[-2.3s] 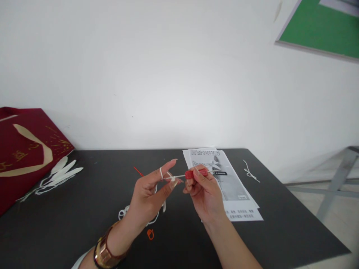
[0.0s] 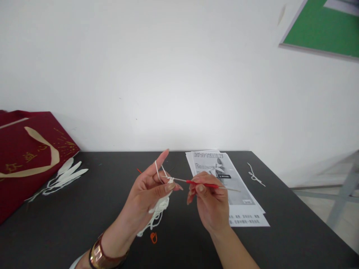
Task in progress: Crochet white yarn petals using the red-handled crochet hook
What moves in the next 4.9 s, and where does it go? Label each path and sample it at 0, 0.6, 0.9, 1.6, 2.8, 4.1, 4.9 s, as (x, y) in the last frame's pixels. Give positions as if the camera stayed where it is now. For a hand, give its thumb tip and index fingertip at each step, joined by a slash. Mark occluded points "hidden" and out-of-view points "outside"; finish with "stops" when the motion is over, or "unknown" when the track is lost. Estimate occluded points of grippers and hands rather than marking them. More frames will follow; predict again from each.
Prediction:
red-handled crochet hook: (203, 185) (209, 184) (213, 189) (205, 187) (203, 178) (198, 187) (210, 180)
white yarn petal in progress: (165, 193) (161, 196) (158, 200) (166, 196) (169, 191) (166, 190) (163, 192)
left hand: (173, 183)/(167, 152) (170, 188)/(166, 151) (168, 193)/(170, 153) (173, 192)/(169, 152) (177, 182)/(154, 149) (176, 180)/(167, 152) (171, 184)/(166, 151)
right hand: (198, 184)/(197, 183) (207, 184)/(206, 184) (209, 190)/(207, 189) (201, 187)/(201, 185) (200, 176)/(197, 177) (190, 186)/(189, 184) (206, 179)/(204, 179)

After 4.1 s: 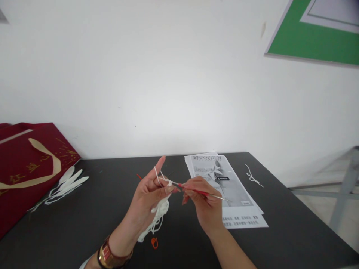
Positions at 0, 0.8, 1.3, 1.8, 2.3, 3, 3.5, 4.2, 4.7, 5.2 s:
red-handled crochet hook: (194, 191) (204, 183) (208, 190) (209, 194) (209, 187) (193, 180) (199, 182) (211, 184) (214, 191) (210, 202)
white yarn petal in progress: (164, 194) (161, 196) (157, 203) (157, 203) (157, 205) (173, 193) (175, 200) (173, 201) (172, 200) (170, 201)
left hand: (173, 185)/(165, 157) (169, 189)/(163, 157) (167, 196)/(170, 160) (166, 197)/(169, 160) (167, 200)/(173, 165) (180, 191)/(176, 166) (181, 201)/(180, 169) (181, 200)/(180, 170) (180, 201)/(185, 198) (177, 196)/(183, 172)
right hand: (187, 189)/(185, 188) (201, 183)/(199, 183) (204, 191)/(203, 190) (202, 195)/(200, 195) (208, 188)/(206, 187) (191, 176)/(187, 178) (198, 176)/(195, 182) (207, 181)/(206, 185) (205, 189)/(203, 192) (197, 201)/(193, 201)

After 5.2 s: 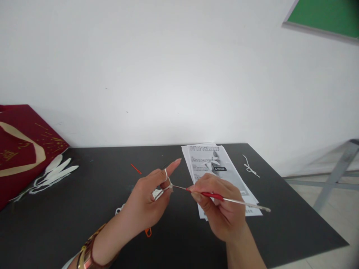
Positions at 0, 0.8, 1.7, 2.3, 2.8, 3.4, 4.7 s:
red-handled crochet hook: (208, 194) (212, 179) (180, 174) (177, 174) (185, 172) (206, 175) (206, 183)
white yarn petal in progress: (163, 192) (166, 184) (166, 183) (163, 198) (162, 205) (163, 194) (161, 190)
left hand: (171, 187)/(179, 161) (172, 181)/(167, 153) (173, 179)/(171, 154) (170, 181)/(164, 150) (172, 184)/(168, 153) (172, 184)/(167, 157) (170, 183)/(171, 172)
right hand: (193, 192)/(189, 194) (203, 175)/(201, 179) (182, 167)/(179, 171) (178, 167)/(176, 171) (186, 165)/(183, 172) (201, 172)/(200, 176) (199, 183)/(196, 182)

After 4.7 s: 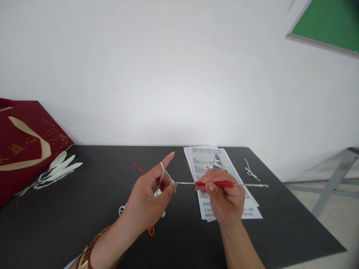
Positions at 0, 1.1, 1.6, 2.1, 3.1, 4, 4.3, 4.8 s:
red-handled crochet hook: (214, 184) (207, 178) (204, 183) (193, 201) (217, 192) (208, 174) (201, 172) (197, 191)
white yarn petal in progress: (169, 189) (168, 187) (166, 185) (164, 180) (168, 186) (169, 194) (169, 191) (169, 190)
left hand: (178, 183)/(178, 172) (179, 177)/(170, 151) (176, 176)/(166, 147) (171, 172)/(158, 145) (178, 179)/(175, 159) (181, 190)/(179, 165) (180, 180)/(174, 157) (177, 173)/(169, 155)
right hand: (207, 183)/(205, 183) (203, 175)/(200, 176) (196, 182)/(193, 180) (187, 198)/(179, 194) (204, 191)/(201, 189) (208, 169)/(203, 173) (200, 167)/(194, 169) (187, 186)/(182, 178)

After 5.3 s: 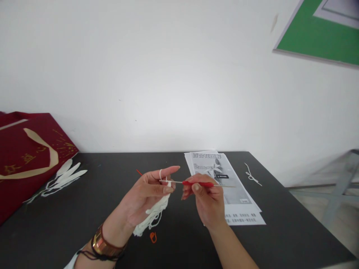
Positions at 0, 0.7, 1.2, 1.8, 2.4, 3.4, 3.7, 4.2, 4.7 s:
red-handled crochet hook: (197, 184) (204, 182) (197, 178) (190, 176) (190, 176) (196, 177) (193, 176) (190, 177) (199, 175)
white yarn petal in progress: (163, 197) (155, 205) (158, 205) (171, 188) (171, 187) (177, 196) (178, 191) (174, 191) (175, 192)
left hand: (172, 187)/(177, 168) (166, 198)/(177, 175) (173, 198)/(179, 176) (183, 184)/(184, 170) (181, 183)/(178, 167) (185, 196)/(186, 178) (184, 190)/(184, 170) (181, 186)/(177, 167) (185, 192)/(182, 171)
right hand: (193, 183)/(189, 181) (202, 181)/(198, 181) (197, 173)/(193, 177) (189, 172)/(186, 175) (190, 172)/(186, 172) (197, 169)/(192, 178) (194, 168)/(190, 176) (192, 171)/(188, 175) (201, 168)/(196, 175)

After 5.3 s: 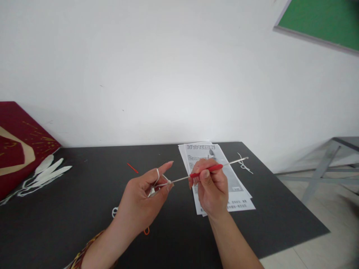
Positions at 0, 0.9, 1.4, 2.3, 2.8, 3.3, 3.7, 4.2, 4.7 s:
red-handled crochet hook: (206, 171) (206, 189) (208, 172) (186, 167) (180, 171) (185, 172) (198, 171) (197, 172) (193, 175)
white yarn petal in progress: (163, 185) (162, 186) (162, 186) (166, 187) (170, 180) (174, 187) (186, 184) (181, 179) (171, 178)
left hand: (175, 186)/(175, 167) (169, 181)/(172, 164) (171, 183)/(175, 173) (175, 186)/(179, 181) (171, 179)/(175, 175) (171, 182)/(165, 192) (127, 153)/(140, 139) (81, 147)/(98, 131) unknown
right hand: (205, 168)/(199, 172) (195, 189)/(188, 187) (205, 168)/(199, 172) (186, 161)/(184, 168) (181, 163)/(179, 168) (185, 164)/(183, 169) (197, 160)/(197, 169) (196, 162)/(196, 171) (195, 165)/(193, 174)

